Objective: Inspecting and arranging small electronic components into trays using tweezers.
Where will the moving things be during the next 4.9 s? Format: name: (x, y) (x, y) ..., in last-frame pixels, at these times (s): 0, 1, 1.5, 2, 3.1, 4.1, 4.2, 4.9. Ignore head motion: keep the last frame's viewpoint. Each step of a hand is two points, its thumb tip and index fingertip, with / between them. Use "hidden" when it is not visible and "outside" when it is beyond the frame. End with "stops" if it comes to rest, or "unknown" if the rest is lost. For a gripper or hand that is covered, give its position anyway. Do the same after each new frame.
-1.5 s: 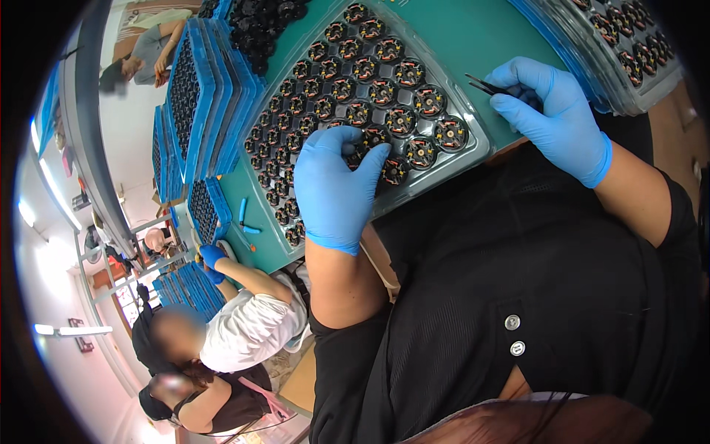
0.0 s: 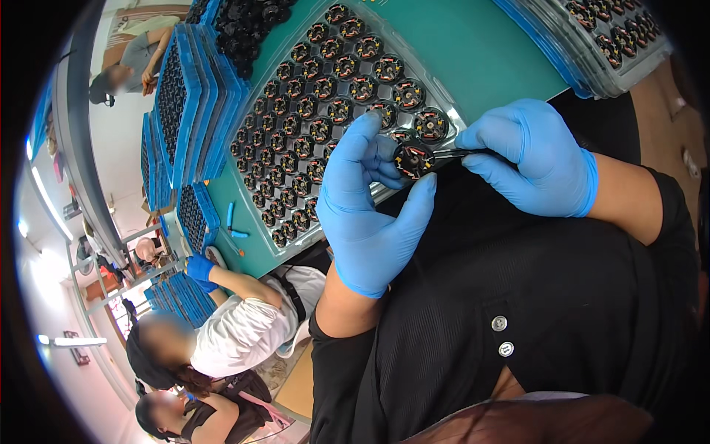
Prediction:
black tweezers: (464, 153) (460, 153) (460, 153) (456, 153) (442, 182) (450, 165) (449, 167) (454, 176)
round black electronic component: (414, 160) (412, 164) (413, 165) (410, 160) (425, 163) (419, 181) (416, 181) (421, 189)
left hand: (427, 183)/(368, 116) (422, 185)/(400, 138) (426, 186)/(401, 141) (421, 178)/(396, 135) (424, 200)/(395, 139) (403, 214)/(396, 146) (397, 213)/(396, 147) (397, 221)/(406, 154)
right hand: (475, 161)/(472, 148) (471, 164)/(468, 148) (473, 165)/(468, 148) (472, 164)/(468, 148) (471, 185)/(469, 172) (480, 171)/(478, 159) (480, 171)/(476, 161) (495, 174)/(483, 161)

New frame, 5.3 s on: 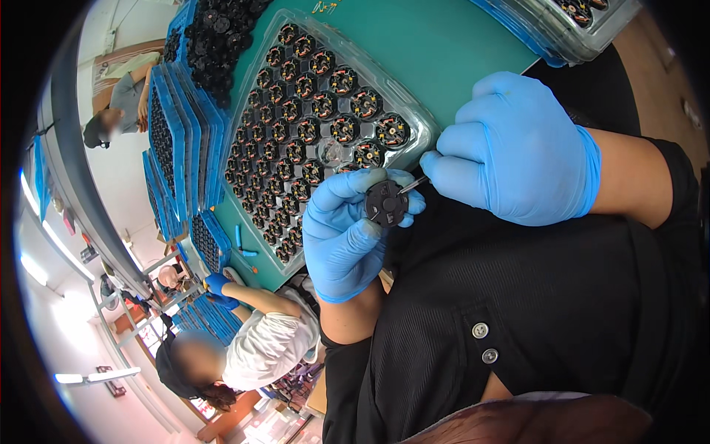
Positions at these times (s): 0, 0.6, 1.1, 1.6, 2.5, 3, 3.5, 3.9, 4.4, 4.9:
black tweezers: (422, 181) (441, 72) (441, 64) (443, 66) (444, 67) (417, 157) (412, 173) (410, 173) (436, 75) (436, 78)
round black electronic component: (387, 203) (312, 167) (329, 153) (329, 154) (318, 158) (347, 174) (361, 187) (362, 195) (323, 153) (326, 153)
left hand: (369, 234)/(368, 168) (322, 173)/(293, 154) (338, 162)/(311, 143) (315, 172)/(299, 151) (333, 175)/(307, 146) (346, 203)/(325, 153) (353, 221)/(331, 167) (357, 229)/(335, 173) (330, 163)/(308, 142) (313, 149)/(297, 138)
right hand: (462, 175)/(448, 164) (441, 87)/(430, 69) (439, 74)/(432, 65) (439, 77)/(431, 67) (442, 77)/(434, 67) (445, 168)/(433, 147) (448, 183)/(432, 160) (443, 178)/(430, 162) (433, 90)/(429, 73) (438, 91)/(427, 70)

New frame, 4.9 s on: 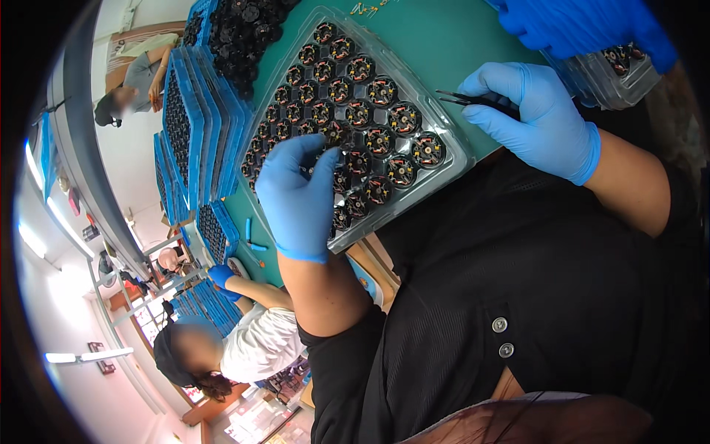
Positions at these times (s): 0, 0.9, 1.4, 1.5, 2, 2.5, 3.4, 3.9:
black tweezers: (475, 101) (484, 114) (442, 208) (444, 211) (441, 214) (442, 215) (444, 200) (445, 206)
round black electronic component: (334, 135) (352, 153) (416, 205) (416, 205) (425, 208) (424, 204) (411, 223) (414, 225)
left hand: (341, 155)/(326, 142) (355, 169)/(333, 130) (403, 235)/(388, 174) (403, 237)/(387, 175) (420, 242)/(391, 188) (420, 235)/(392, 184) (390, 250)/(387, 189) (390, 248)/(395, 189)
right hand: (475, 114)/(467, 92) (473, 127)/(466, 106) (471, 216)/(468, 199) (473, 217)/(469, 200) (474, 213)/(470, 204) (470, 214)/(472, 207) (475, 203)/(473, 192) (486, 201)/(471, 194)

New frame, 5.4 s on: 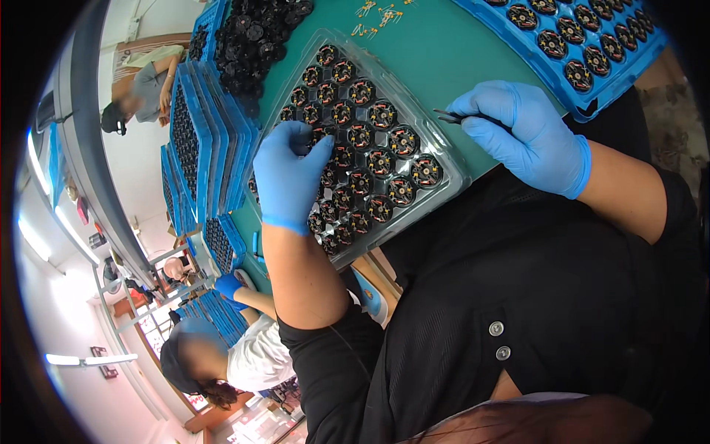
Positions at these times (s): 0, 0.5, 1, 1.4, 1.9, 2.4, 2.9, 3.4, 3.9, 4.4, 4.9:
black tweezers: (468, 119) (439, 222) (438, 232) (439, 237) (445, 223) (447, 225) (447, 223) (446, 219) (458, 176) (481, 107) (481, 112)
round black electronic component: (316, 138) (413, 215) (426, 231) (421, 239) (415, 250) (423, 247) (420, 248) (422, 240) (396, 209) (318, 138) (328, 136)
left hand: (326, 143)/(309, 132) (406, 241)/(383, 187) (424, 261)/(393, 216) unknown
right hand: (466, 130)/(459, 114) (460, 225)/(465, 215) (461, 235)/(470, 225) (460, 245)/(470, 234) (469, 229)/(476, 217) (490, 224)/(480, 216) (476, 225)/(479, 217) (487, 218)/(478, 208) (471, 189)/(469, 174) (473, 117)/(475, 111) (473, 124)/(473, 116)

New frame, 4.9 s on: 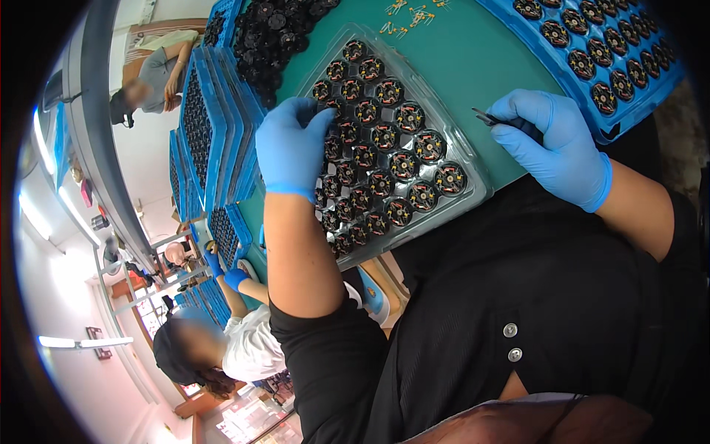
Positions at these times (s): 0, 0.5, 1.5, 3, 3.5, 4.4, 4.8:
black tweezers: (506, 123) (504, 122) (456, 236) (462, 218) (463, 220) (466, 228) (467, 230)
round black electronic component: (331, 110) (346, 123) (444, 237) (439, 245) (435, 241) (440, 249) (444, 253)
left hand: (328, 112)/(313, 105) (356, 140)/(332, 117) (437, 263)/(413, 220) (415, 261)/(408, 201) (409, 254)/(410, 200) (413, 264)/(418, 209) (415, 267)/(418, 210)
right hand: (497, 134)/(498, 127) (497, 134)/(491, 124) (481, 244)/(486, 233) (486, 223)/(489, 214) (488, 222)/(494, 215) (488, 233)/(488, 223) (493, 229)/(495, 224)

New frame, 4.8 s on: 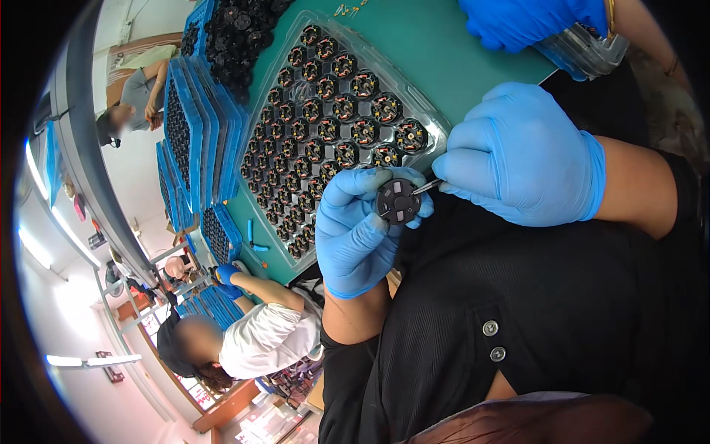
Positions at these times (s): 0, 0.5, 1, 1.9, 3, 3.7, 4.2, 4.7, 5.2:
black tweezers: (433, 184) (430, 177) (429, 183) (451, 122) (443, 107) (463, 103) (460, 105) (464, 104) (465, 101)
round black electronic component: (398, 201) (398, 191) (400, 187) (359, 177) (290, 99) (287, 95) (298, 93) stops
left hand: (377, 226)/(374, 167) (393, 225)/(373, 170) (413, 207)/(389, 169) (375, 187)/(353, 153) (304, 102)/(288, 92) (299, 98)/(280, 92) (294, 101)/(289, 92) (289, 75)/(272, 78) (289, 80)/(275, 73)
right hand: (462, 183)/(461, 173) (456, 185)/(458, 168) (455, 188)/(460, 174) (456, 135)/(448, 115) (434, 122)/(436, 106) (455, 119)/(448, 103) (456, 120)/(449, 102) stops

